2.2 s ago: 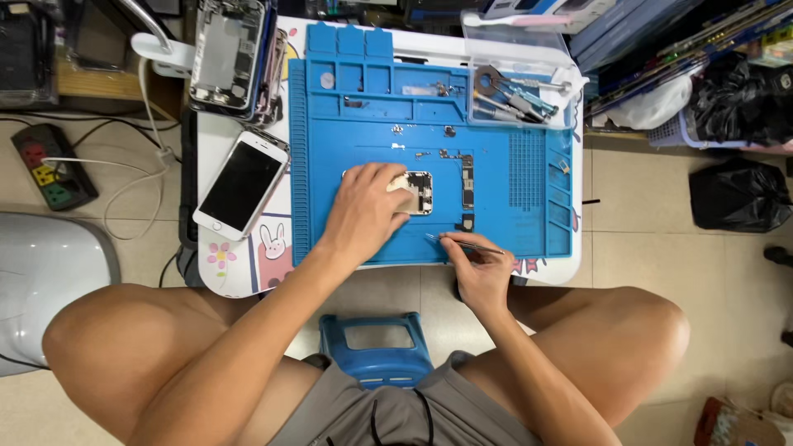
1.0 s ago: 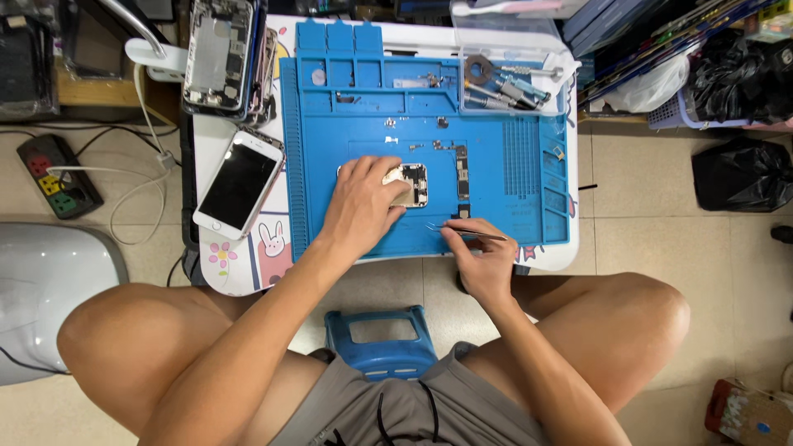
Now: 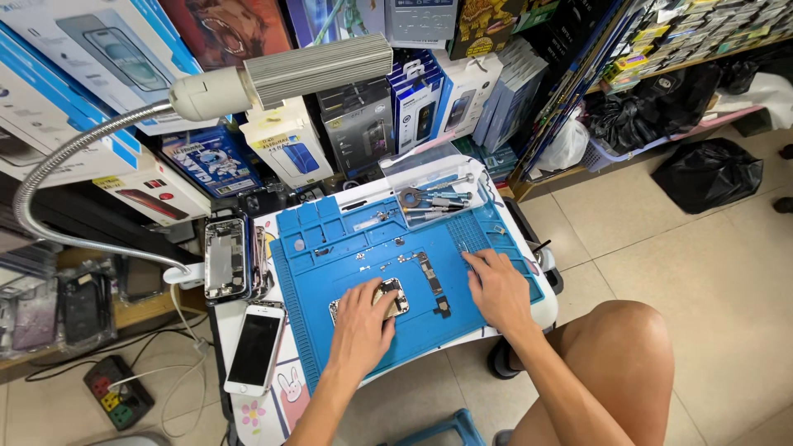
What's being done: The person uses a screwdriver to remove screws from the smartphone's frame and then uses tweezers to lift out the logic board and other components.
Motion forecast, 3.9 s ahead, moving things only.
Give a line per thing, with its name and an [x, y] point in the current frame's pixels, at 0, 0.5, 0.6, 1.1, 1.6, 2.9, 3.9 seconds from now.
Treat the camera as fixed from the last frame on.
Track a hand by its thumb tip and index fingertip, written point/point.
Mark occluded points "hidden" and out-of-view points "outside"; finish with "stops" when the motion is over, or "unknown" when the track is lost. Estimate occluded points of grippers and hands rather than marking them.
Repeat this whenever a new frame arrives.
blue precision screwdriver: [444, 193] [444, 193] [444, 193] [444, 193] [448, 191] [514, 203] [503, 201]
right hand: [471, 272]/[466, 253] [561, 161]/[508, 144] [559, 144]/[508, 136] [452, 198]/[456, 200] [456, 196]/[457, 189] [531, 182]/[515, 176] [517, 185]/[493, 190]

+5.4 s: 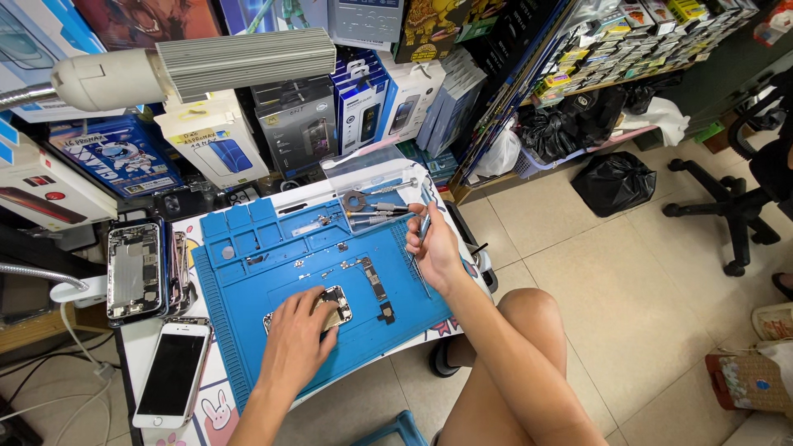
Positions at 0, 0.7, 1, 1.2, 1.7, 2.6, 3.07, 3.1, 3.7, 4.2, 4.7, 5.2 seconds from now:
blue precision screwdriver: [425, 225] [432, 220] [468, 191] [476, 186] [528, 189] [493, 178] [512, 186] [513, 183] [550, 198] [541, 198] [534, 197] [446, 215]
right hand: [434, 203]/[411, 208] [453, 195]/[430, 195] [495, 175]/[471, 162] [504, 172]/[481, 156] [561, 184]/[546, 166] [523, 158]/[516, 142] [536, 166]/[534, 156] [536, 165]/[534, 154] [573, 190]/[575, 173] [566, 190]/[565, 174] [556, 187]/[557, 171] [462, 194]/[450, 179]

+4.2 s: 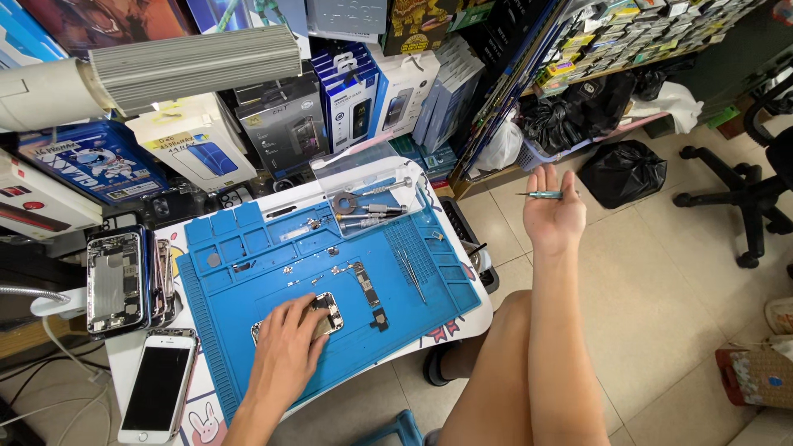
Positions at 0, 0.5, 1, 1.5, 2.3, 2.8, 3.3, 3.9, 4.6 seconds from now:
blue precision screwdriver: [544, 195] [537, 193] [442, 215] [362, 257] [456, 213] [369, 286] [354, 292] [352, 295] [337, 280]
right hand: [570, 186]/[570, 169] [560, 183]/[560, 166] [459, 193]/[447, 177] [375, 230]/[351, 217] [446, 209]/[428, 198] [355, 284]/[361, 287] [342, 290]/[347, 295] [340, 293]/[347, 297] [334, 282]/[340, 285]

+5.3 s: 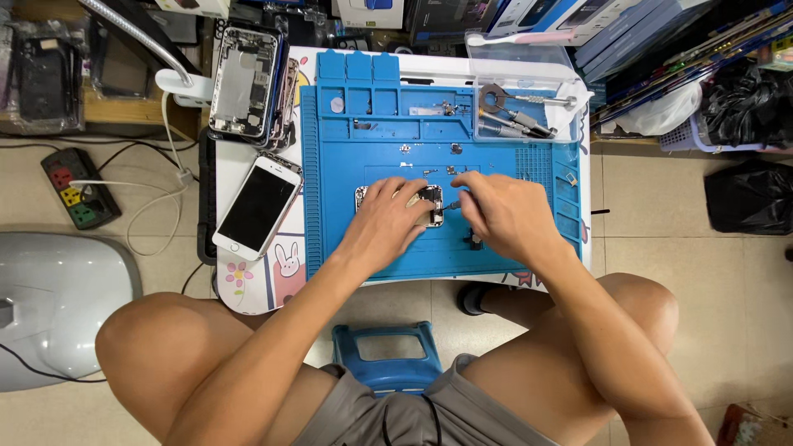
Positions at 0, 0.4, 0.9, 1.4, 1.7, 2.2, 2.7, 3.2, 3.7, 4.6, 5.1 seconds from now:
blue precision screwdriver: [460, 204] [454, 204] [468, 204] [469, 203] [468, 204] [468, 204] [483, 200] [499, 190] [549, 162] [536, 117] [536, 117]
left hand: [420, 229]/[427, 208] [422, 224]/[429, 206] [424, 225]/[431, 210] [425, 225]/[430, 208] [426, 224]/[431, 210] [426, 225]/[430, 209] [434, 218]/[434, 202] [440, 203]/[442, 201] [437, 200]/[437, 202] [445, 208]/[442, 212] [433, 217]/[433, 221]
right hand: [460, 193]/[458, 183] [455, 195]/[454, 186] [457, 204]/[457, 189] [460, 207]/[459, 192] [459, 207]/[458, 194] [459, 210]/[459, 192] [471, 200]/[474, 187] [482, 191]/[493, 176] [527, 151]/[532, 152] [591, 109]/[624, 70] [703, 143]/outside

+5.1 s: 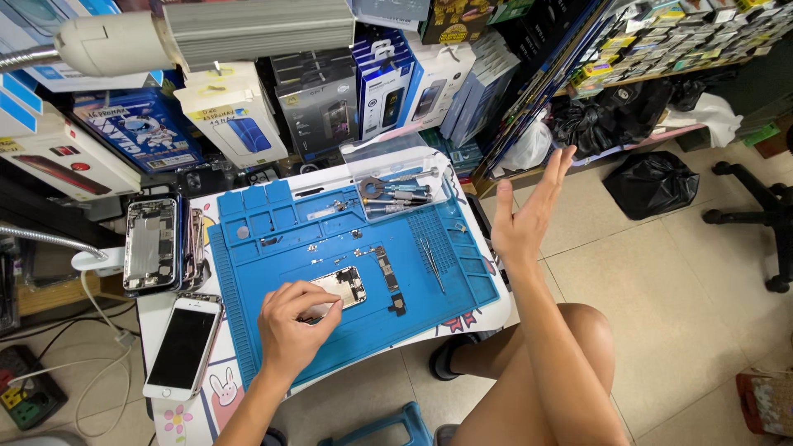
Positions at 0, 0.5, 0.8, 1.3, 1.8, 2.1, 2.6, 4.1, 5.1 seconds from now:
metal curved tweezers: [431, 263] [429, 255] [449, 251] [497, 241] [464, 233] [452, 238] [441, 242] [446, 262] [441, 258]
left hand: [339, 302]/[339, 306] [342, 320]/[342, 323] [339, 315]/[341, 318] [332, 314]/[331, 313] [324, 281]/[325, 280] [318, 284]/[322, 281] [306, 279]/[308, 276] [315, 291]/[314, 293] [319, 290]/[321, 289]
right hand: [505, 182]/[561, 152] [421, 254]/[429, 244] [434, 242]/[444, 238] [491, 230]/[520, 218] [456, 217]/[456, 193] [445, 225]/[442, 199] [433, 226]/[431, 199] [434, 246]/[437, 214] [432, 242]/[430, 214]

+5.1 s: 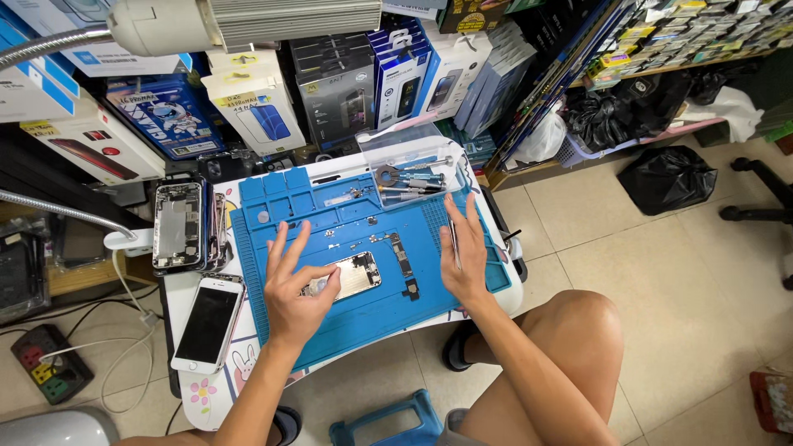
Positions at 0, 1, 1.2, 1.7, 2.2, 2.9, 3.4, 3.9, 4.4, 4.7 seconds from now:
metal curved tweezers: [455, 243] [469, 241] [467, 223] [448, 232] [444, 237] [510, 220] [413, 258] [407, 269] [405, 267] [406, 263]
left hand: [336, 270]/[339, 269] [339, 256]/[339, 262] [337, 255]/[336, 260] [336, 256]/[337, 258] [344, 264]/[343, 267] [347, 268]/[342, 270] [347, 273]/[343, 274] [348, 287]/[347, 285] [355, 288]/[355, 287] [357, 290]/[359, 289]
right hand: [447, 227]/[445, 200] [460, 230]/[464, 195] [463, 219]/[467, 188] [442, 220]/[444, 191] [433, 231]/[431, 198] [498, 209]/[500, 176] [389, 266]/[394, 261] [379, 276]/[383, 276] stops

